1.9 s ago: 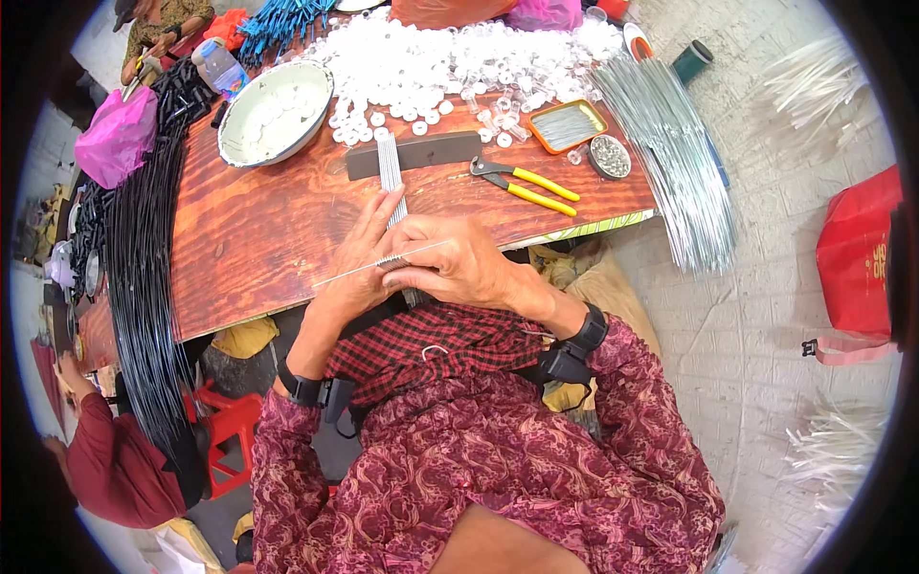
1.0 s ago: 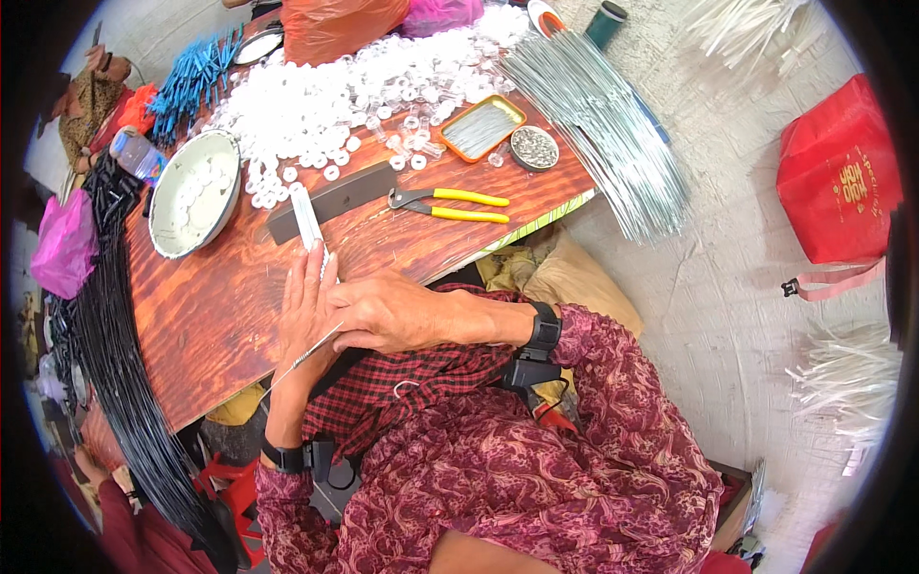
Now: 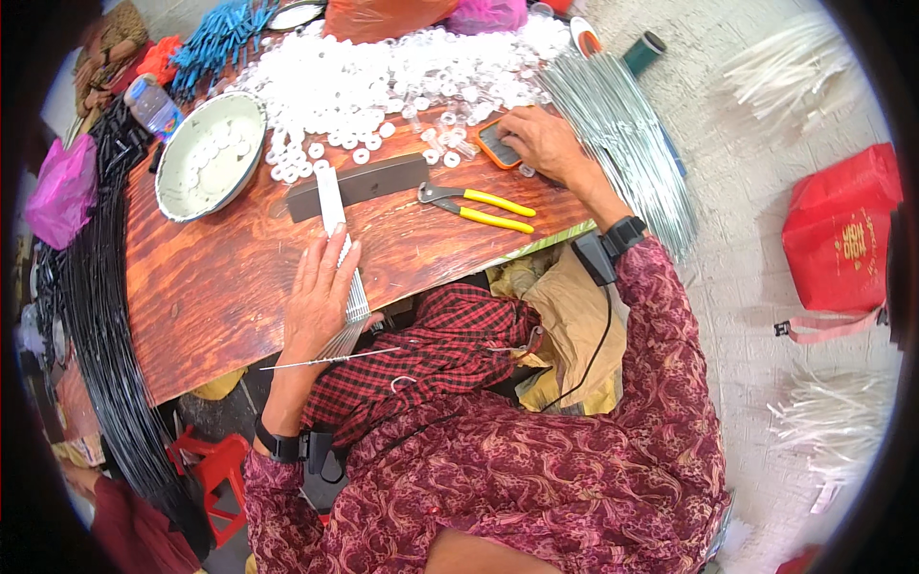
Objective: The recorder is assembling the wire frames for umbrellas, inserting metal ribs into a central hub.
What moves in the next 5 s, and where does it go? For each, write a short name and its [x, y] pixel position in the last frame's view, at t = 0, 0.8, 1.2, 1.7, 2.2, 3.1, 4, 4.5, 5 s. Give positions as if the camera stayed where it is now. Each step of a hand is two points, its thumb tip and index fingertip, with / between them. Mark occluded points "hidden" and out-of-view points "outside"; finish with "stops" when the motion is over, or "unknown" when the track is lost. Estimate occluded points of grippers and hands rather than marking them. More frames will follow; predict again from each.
short thin tie wire: hidden hidden hidden [493, 126] [358, 170] [340, 164] [329, 169] stops
right hand: [510, 138]/[508, 131] [427, 137]/[423, 131] [417, 144]/[412, 141] [499, 126]/[499, 123] [380, 160]/[364, 162] [357, 161]/[347, 159] [351, 162]/[337, 163] [348, 163]/[337, 163] [341, 163]/[319, 158]

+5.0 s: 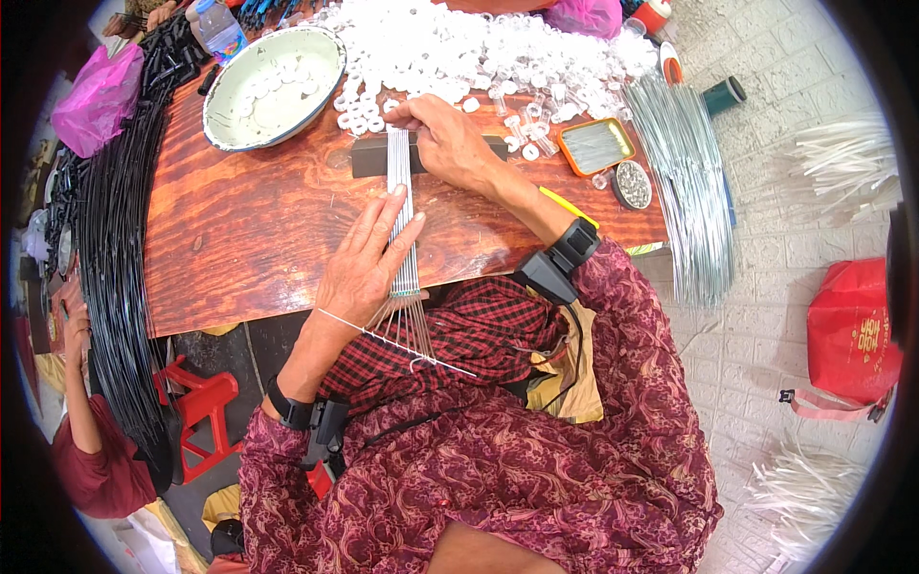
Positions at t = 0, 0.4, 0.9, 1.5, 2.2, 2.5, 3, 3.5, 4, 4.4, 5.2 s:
bundle of metal umbrella ribs: [404, 250] [405, 253] [402, 267] [400, 249] [408, 247] [503, 191] [446, 234] [441, 223] [450, 224] [474, 256] [454, 289]
left hand: [419, 292]/[421, 215] [414, 286]/[419, 214] [409, 279]/[421, 213] [404, 268]/[418, 213] [383, 199]/[421, 167] [414, 213]/[429, 201] [449, 351]/[451, 352] [434, 332]/[439, 330] [438, 328]/[453, 307] [311, 158]/[329, 127] [341, 135]/[352, 113]
right hand: [414, 127]/[391, 117] [454, 123]/[430, 106] [420, 307]/[398, 275] [396, 308]/[386, 289] [413, 298]/[429, 285] [488, 228]/[483, 210] [444, 249]/[431, 245] [452, 222]/[416, 246] [457, 200]/[437, 234] [472, 243]/[455, 278] [451, 275]/[437, 308]

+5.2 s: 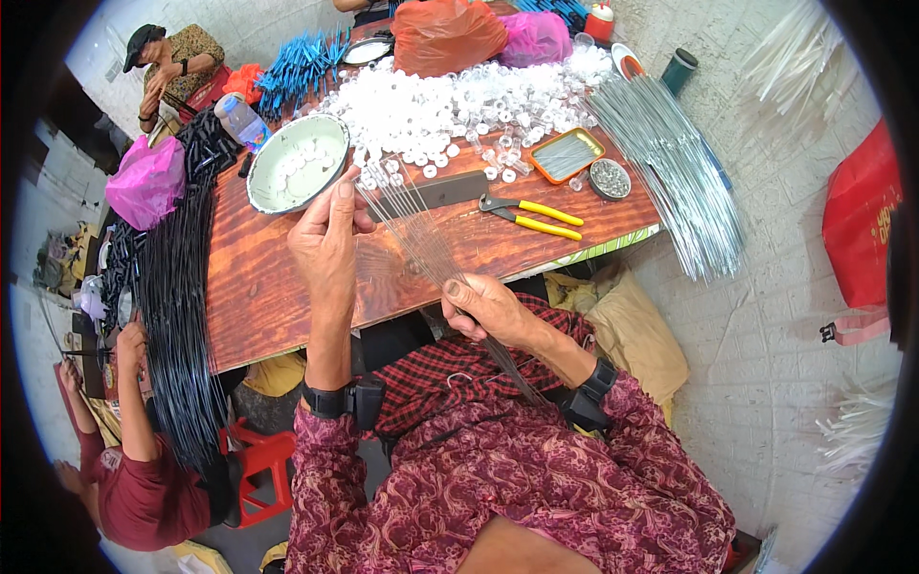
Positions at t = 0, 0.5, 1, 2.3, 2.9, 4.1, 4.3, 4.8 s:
bundle of metal umbrella ribs: [454, 291] [458, 292] [502, 275] [479, 291] [472, 295] [443, 302] [444, 303] [430, 305]
short thin tie wire: [383, 182] [386, 183] [448, 159] [388, 187] [392, 189] [376, 190] [377, 190] [359, 199]
white plastic hub: hidden hidden [382, 177] [346, 205] [353, 216] [332, 221] [334, 221] [324, 218]
left hand: [345, 185]/[353, 171] [347, 192]/[357, 181] [371, 177]/[374, 169] [329, 204]/[347, 185] [339, 209]/[363, 197] [312, 209]/[327, 197] [314, 218]/[329, 198] [327, 229]/[318, 195]
right hand: [451, 281]/[450, 316] [454, 280]/[451, 314] [497, 266]/[489, 297] [480, 295]/[479, 327] [479, 300]/[481, 331] [442, 308]/[441, 332] [441, 309]/[440, 332] [431, 310]/[432, 335]

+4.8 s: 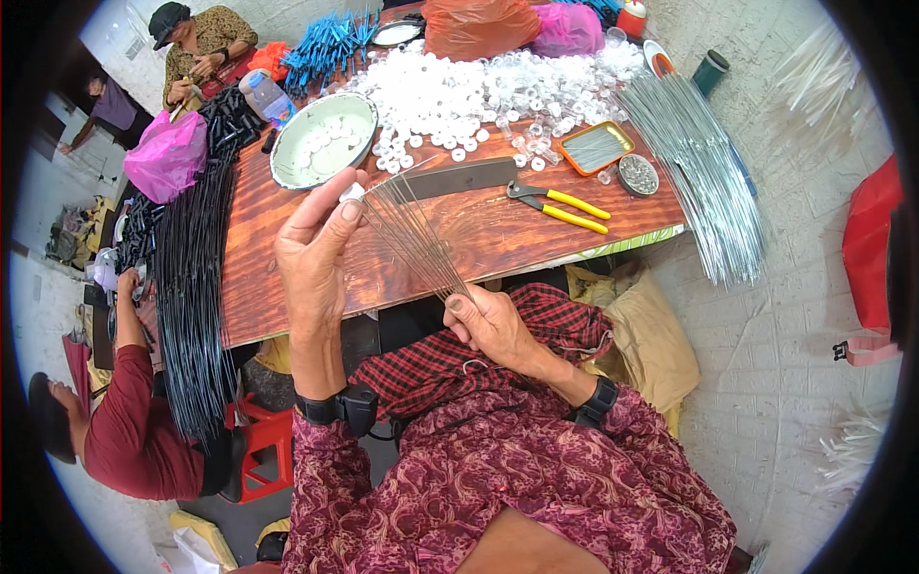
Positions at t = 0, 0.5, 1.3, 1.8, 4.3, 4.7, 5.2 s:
bundle of metal umbrella ribs: [454, 290] [359, 285] [323, 294] [325, 298] [303, 295] stops
short thin tie wire: [388, 178] [269, 162] [244, 190] [245, 191] [240, 204] stops
white plastic hub: [352, 195] [248, 176] [221, 209] [221, 211] [219, 222] [221, 219] [216, 232]
left hand: [354, 206]/[346, 172] [243, 185]/[239, 159] [215, 218]/[210, 190] [211, 222]/[211, 190] [207, 246]/[206, 216] [209, 241]/[211, 211] [205, 252]/[209, 225]
right hand: [454, 295]/[452, 320] [358, 287]/[369, 318] [325, 291]/[328, 319] [328, 295]/[327, 319] [287, 299]/[285, 277] [281, 275]/[301, 275] [281, 278]/[310, 288]

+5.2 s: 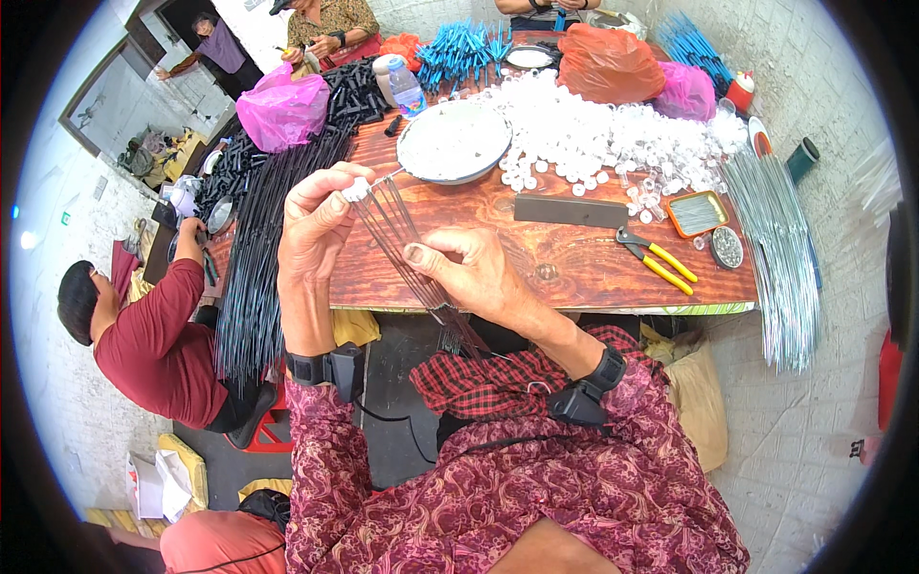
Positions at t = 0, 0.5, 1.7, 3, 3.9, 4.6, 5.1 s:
white plastic hub: [356, 189] [355, 189] [352, 186] [355, 189] [346, 219] [347, 213] [352, 202]
left hand: [339, 204]/[349, 181] [337, 203]/[347, 178] [332, 202]/[338, 173] [332, 207]/[342, 176] [325, 233]/[328, 212] [342, 221]/[353, 165] [352, 225]/[344, 177]
right hand: [407, 253]/[427, 271] [414, 258]/[420, 269] [423, 263]/[427, 252] [428, 278]/[443, 260] [420, 288]/[420, 284] [416, 295]/[422, 295] [418, 281]/[424, 282]

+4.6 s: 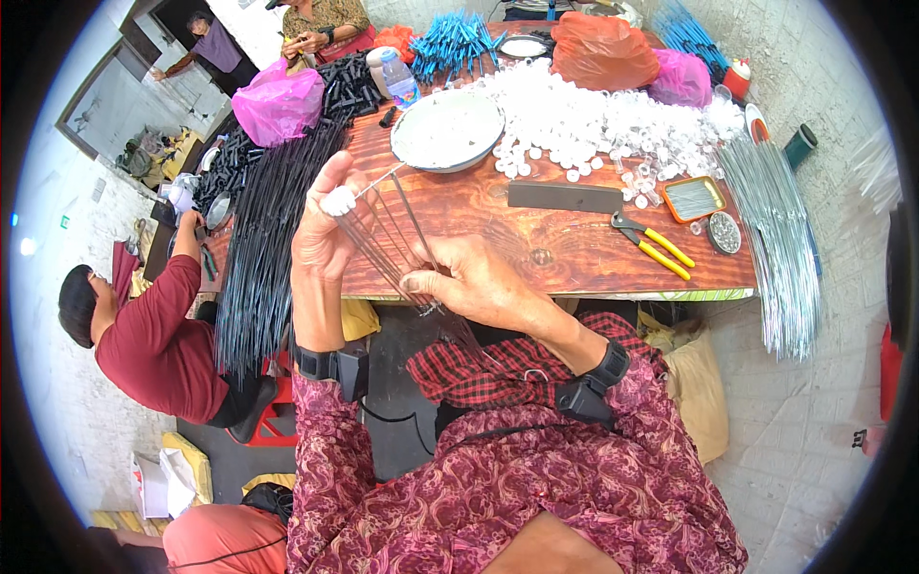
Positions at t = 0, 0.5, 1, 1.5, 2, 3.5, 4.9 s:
white plastic hub: [339, 201] [343, 190] [334, 191] [336, 192] [346, 188] [355, 188] [348, 179]
left hand: [334, 209]/[345, 155] [342, 212]/[335, 166] [347, 203]/[336, 170] [342, 216]/[332, 173] [348, 205]/[349, 171] [356, 209]/[365, 166] [353, 196]/[354, 157]
right hand: [408, 281]/[414, 281] [411, 267]/[417, 268] [408, 274]/[427, 266] [410, 268]/[430, 269] [406, 272]/[425, 274] [408, 267]/[423, 269] [411, 276]/[428, 266]

